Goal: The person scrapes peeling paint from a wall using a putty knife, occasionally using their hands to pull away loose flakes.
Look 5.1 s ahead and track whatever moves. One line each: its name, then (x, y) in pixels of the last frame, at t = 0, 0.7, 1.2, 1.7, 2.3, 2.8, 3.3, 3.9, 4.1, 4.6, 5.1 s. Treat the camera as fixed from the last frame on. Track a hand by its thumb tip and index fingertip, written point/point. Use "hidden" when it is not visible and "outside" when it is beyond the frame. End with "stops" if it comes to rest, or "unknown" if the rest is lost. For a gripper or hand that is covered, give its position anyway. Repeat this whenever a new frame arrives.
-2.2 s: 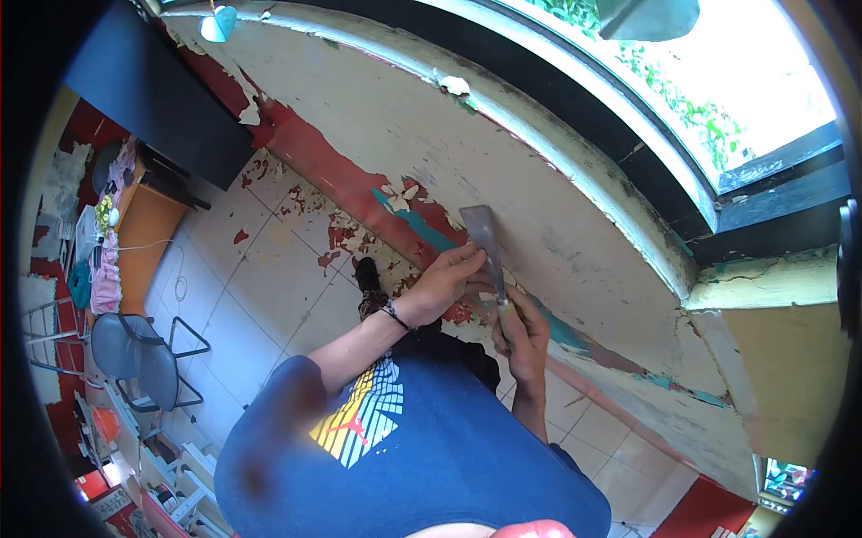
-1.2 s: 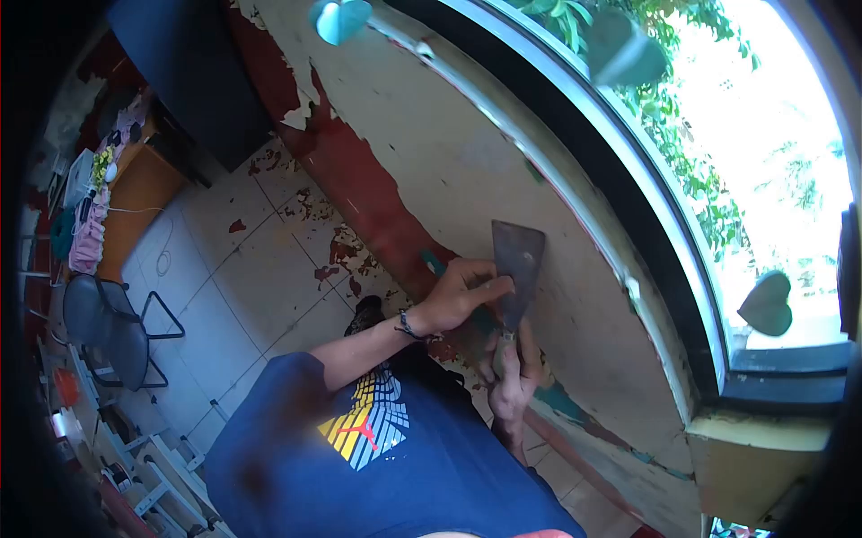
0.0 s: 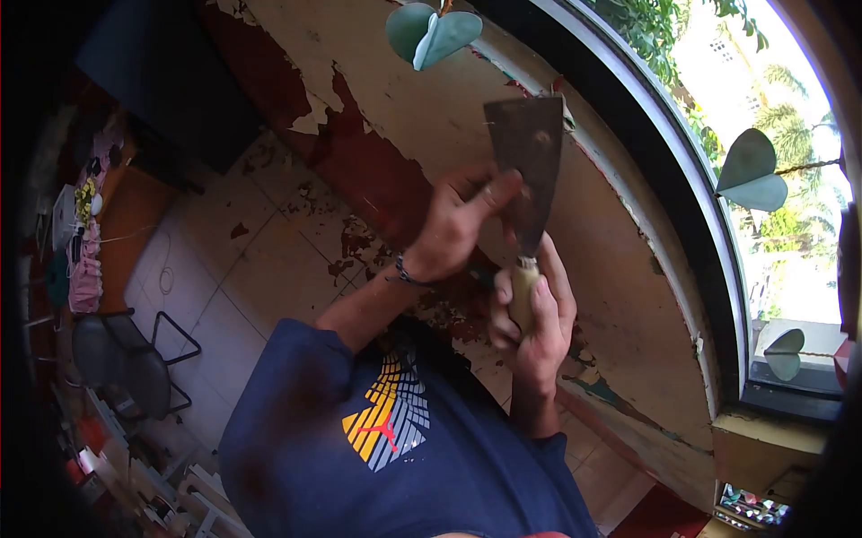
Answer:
putty knife with pale handle: (527, 215) (546, 291) (567, 285) (608, 311) (640, 308) (649, 312) (652, 298) (643, 279) (625, 244) (610, 235) (427, 156)
left hand: (512, 177)/(523, 201) (539, 283)/(534, 289) (560, 259)/(552, 278) (609, 297)/(601, 310) (633, 285)/(629, 298) (638, 284)/(637, 297) (635, 263)/(636, 280) (614, 240)/(617, 263) (590, 206)/(596, 232) (575, 197)/(580, 227) (392, 125)/(396, 151)
right hand: (548, 277)/(534, 224) (532, 353)/(546, 308) (568, 360)/(578, 299) (602, 416)/(618, 347) (650, 461)/(666, 389) (679, 433)/(682, 390) (691, 430)/(695, 377) (692, 404)/(684, 359) (685, 387)/(676, 334) (681, 372)/(665, 324) (432, 262)/(443, 216)

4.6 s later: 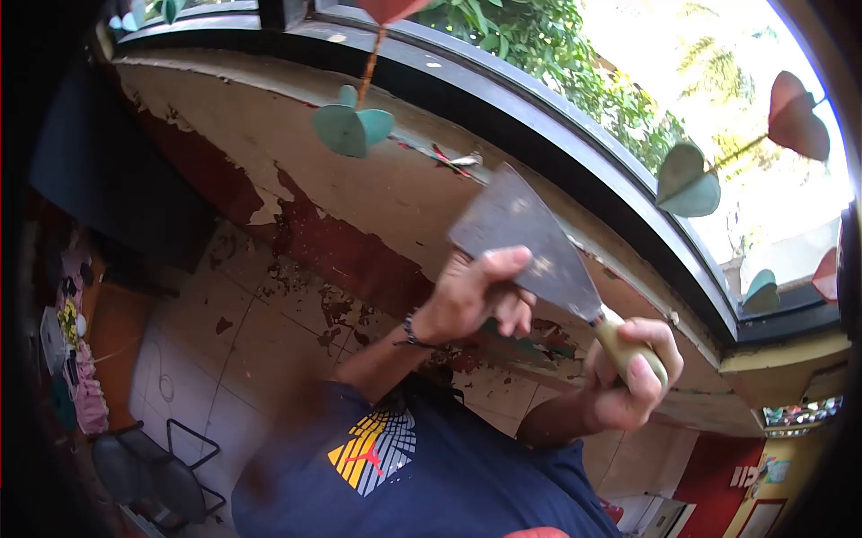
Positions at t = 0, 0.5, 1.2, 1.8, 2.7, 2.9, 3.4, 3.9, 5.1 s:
putty knife with pale handle: (555, 272) (384, 245) (357, 302) (519, 340) (662, 355) (663, 356) (672, 361) (675, 354) (640, 328)
left hand: (517, 251)/(529, 272) (345, 219)/(355, 242) (328, 284)/(355, 287) (527, 329)/(528, 339) (653, 335)/(654, 342) (661, 338)/(661, 339) (672, 347)/(669, 342) (671, 337)/(668, 338) (618, 289)/(623, 301)
right hand: (647, 362)/(625, 325) (416, 336)/(413, 300) (385, 346)/(381, 317) (532, 368)/(512, 369) (676, 413)/(672, 401) (680, 412)/(677, 402) (696, 418)/(693, 401) (702, 409)/(700, 393) (667, 395)/(676, 375)

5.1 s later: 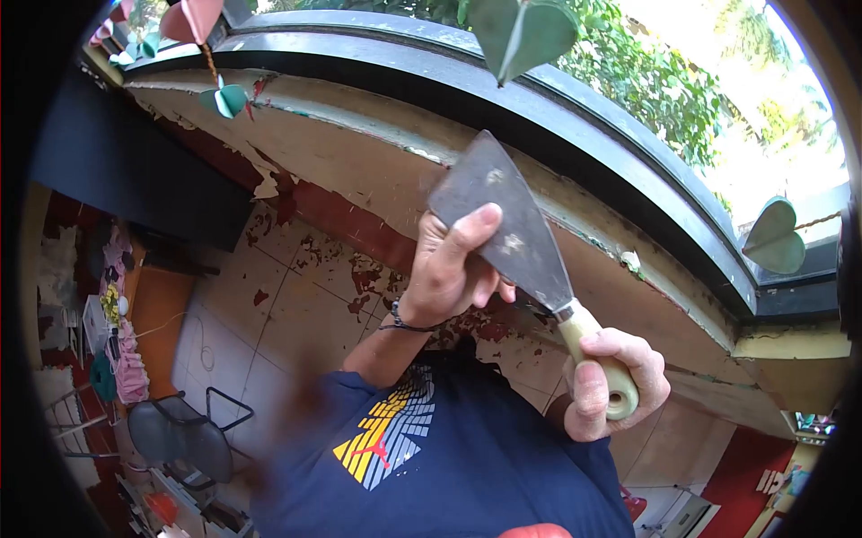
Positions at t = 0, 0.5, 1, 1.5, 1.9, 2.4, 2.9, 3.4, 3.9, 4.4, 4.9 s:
putty knife with pale handle: (531, 261) (441, 230) (504, 291) (519, 293) (521, 290) (517, 286) (521, 287) (518, 285) (510, 308) (593, 345) (577, 336)
left hand: (493, 207)/(517, 227) (389, 186)/(422, 207) (483, 270)/(494, 264) (514, 258)/(517, 244) (513, 255)/(519, 249) (501, 245)/(505, 236) (509, 257)/(516, 244) (506, 241)/(512, 235) (491, 264)/(501, 294) (585, 325)/(600, 339) (563, 319)/(585, 334)
right hand: (586, 370)/(601, 341) (488, 319)/(482, 294) (534, 370)/(534, 336) (548, 365)/(548, 332) (556, 369)/(554, 336) (558, 360)/(555, 326) (571, 363)/(566, 328) (559, 364)/(555, 325) (522, 372)/(518, 336) (605, 382)/(600, 363) (588, 368)/(582, 349)

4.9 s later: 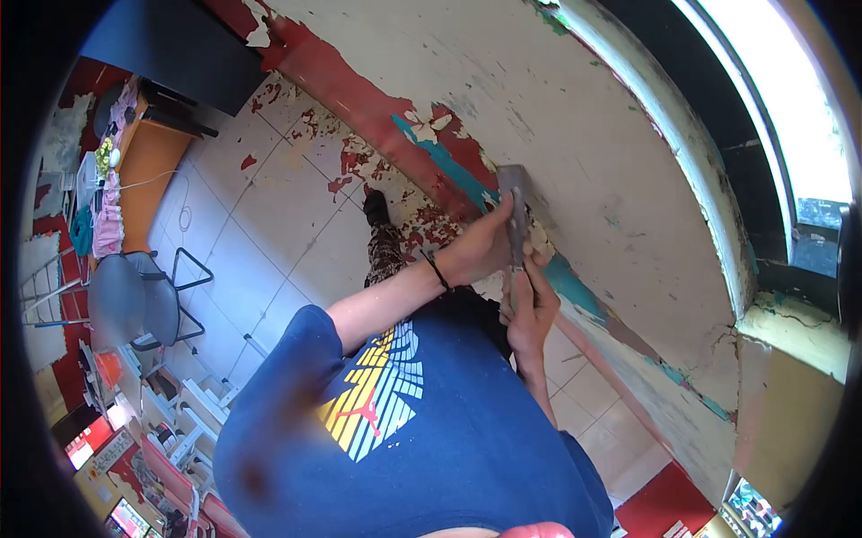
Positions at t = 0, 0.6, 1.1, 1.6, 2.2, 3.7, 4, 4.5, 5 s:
putty knife with pale handle: (517, 226) (530, 248) (513, 224) (519, 233) (526, 234) (507, 220) (516, 229) (513, 219) (512, 215)
left hand: (503, 194)/(529, 225) (520, 210)/(536, 247) (503, 193)/(526, 229) (497, 190)/(522, 214) (511, 195)/(534, 220) (496, 183)/(517, 215) (502, 192)/(525, 228) (497, 186)/(517, 214) (496, 184)/(519, 208)
right hand: (520, 276)/(521, 250) (528, 297)/(531, 272) (518, 278)/(517, 252) (521, 284)/(525, 257) (537, 284)/(536, 259) (515, 270)/(516, 246) (523, 282)/(522, 257) (521, 269)/(521, 245) (528, 263)/(524, 242)

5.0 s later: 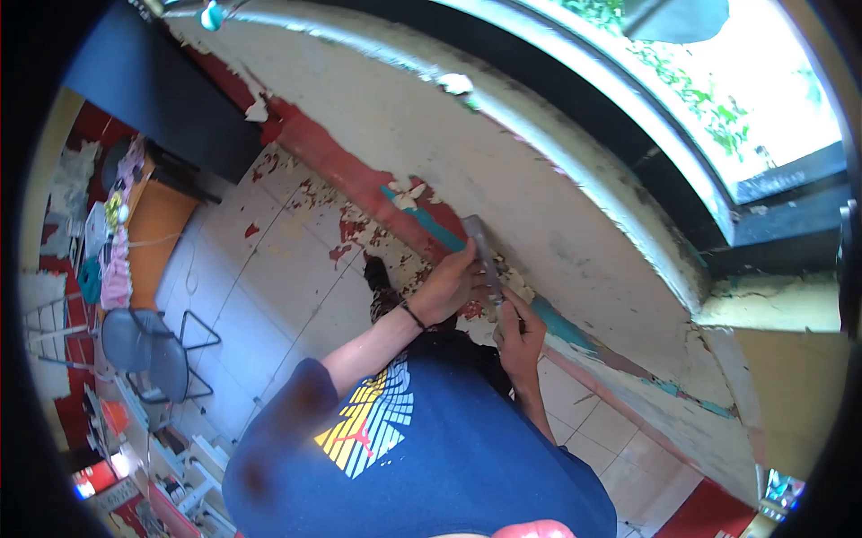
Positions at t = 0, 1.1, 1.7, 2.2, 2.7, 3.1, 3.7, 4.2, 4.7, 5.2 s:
putty knife with pale handle: (486, 265) (484, 261) (481, 261) (464, 248) (458, 242) (454, 233) (459, 242) (465, 245) (470, 245) (452, 236)
left hand: (468, 240)/(492, 258) (465, 235)/(493, 253) (455, 225)/(484, 241) (443, 216)/(471, 237) (436, 207)/(460, 226) (432, 210)/(461, 223) (438, 215)/(462, 222) (445, 219)/(467, 227) (449, 217)/(469, 230) (433, 210)/(456, 218)
right hand: (505, 306)/(501, 288) (495, 310)/(494, 290) (491, 310)/(489, 288) (470, 296)/(472, 271) (460, 298)/(461, 279) (462, 285)/(468, 260) (473, 292)/(471, 268) (478, 297)/(475, 273) (485, 299)/(484, 272) (469, 282)/(467, 260)

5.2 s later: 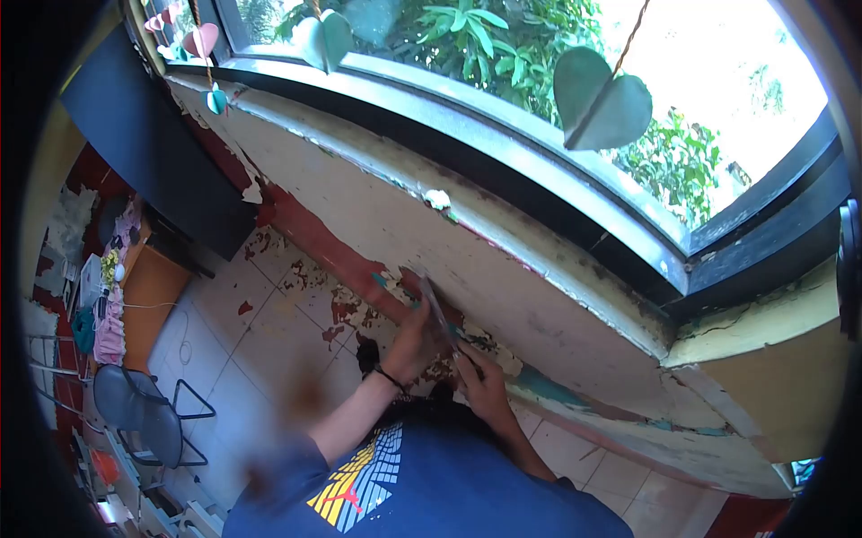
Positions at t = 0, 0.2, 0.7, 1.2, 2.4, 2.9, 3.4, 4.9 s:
putty knife with pale handle: (442, 320) (452, 333) (454, 334) (478, 359) (421, 324) (272, 305) (195, 292) (258, 312)
left hand: (423, 298)/(445, 303) (439, 321)/(457, 325) (443, 325)/(450, 317) (478, 351)/(477, 333) (421, 329)/(428, 324) (268, 294)/(275, 288) (193, 281)/(200, 280) (257, 312)/(270, 306)
right hand: (461, 359)/(457, 340) (471, 366)/(469, 350) (472, 371)/(472, 350) (491, 391)/(494, 369) (431, 363)/(435, 340) (355, 363)/(358, 353) (272, 317)/(275, 308) (244, 379)/(252, 381)

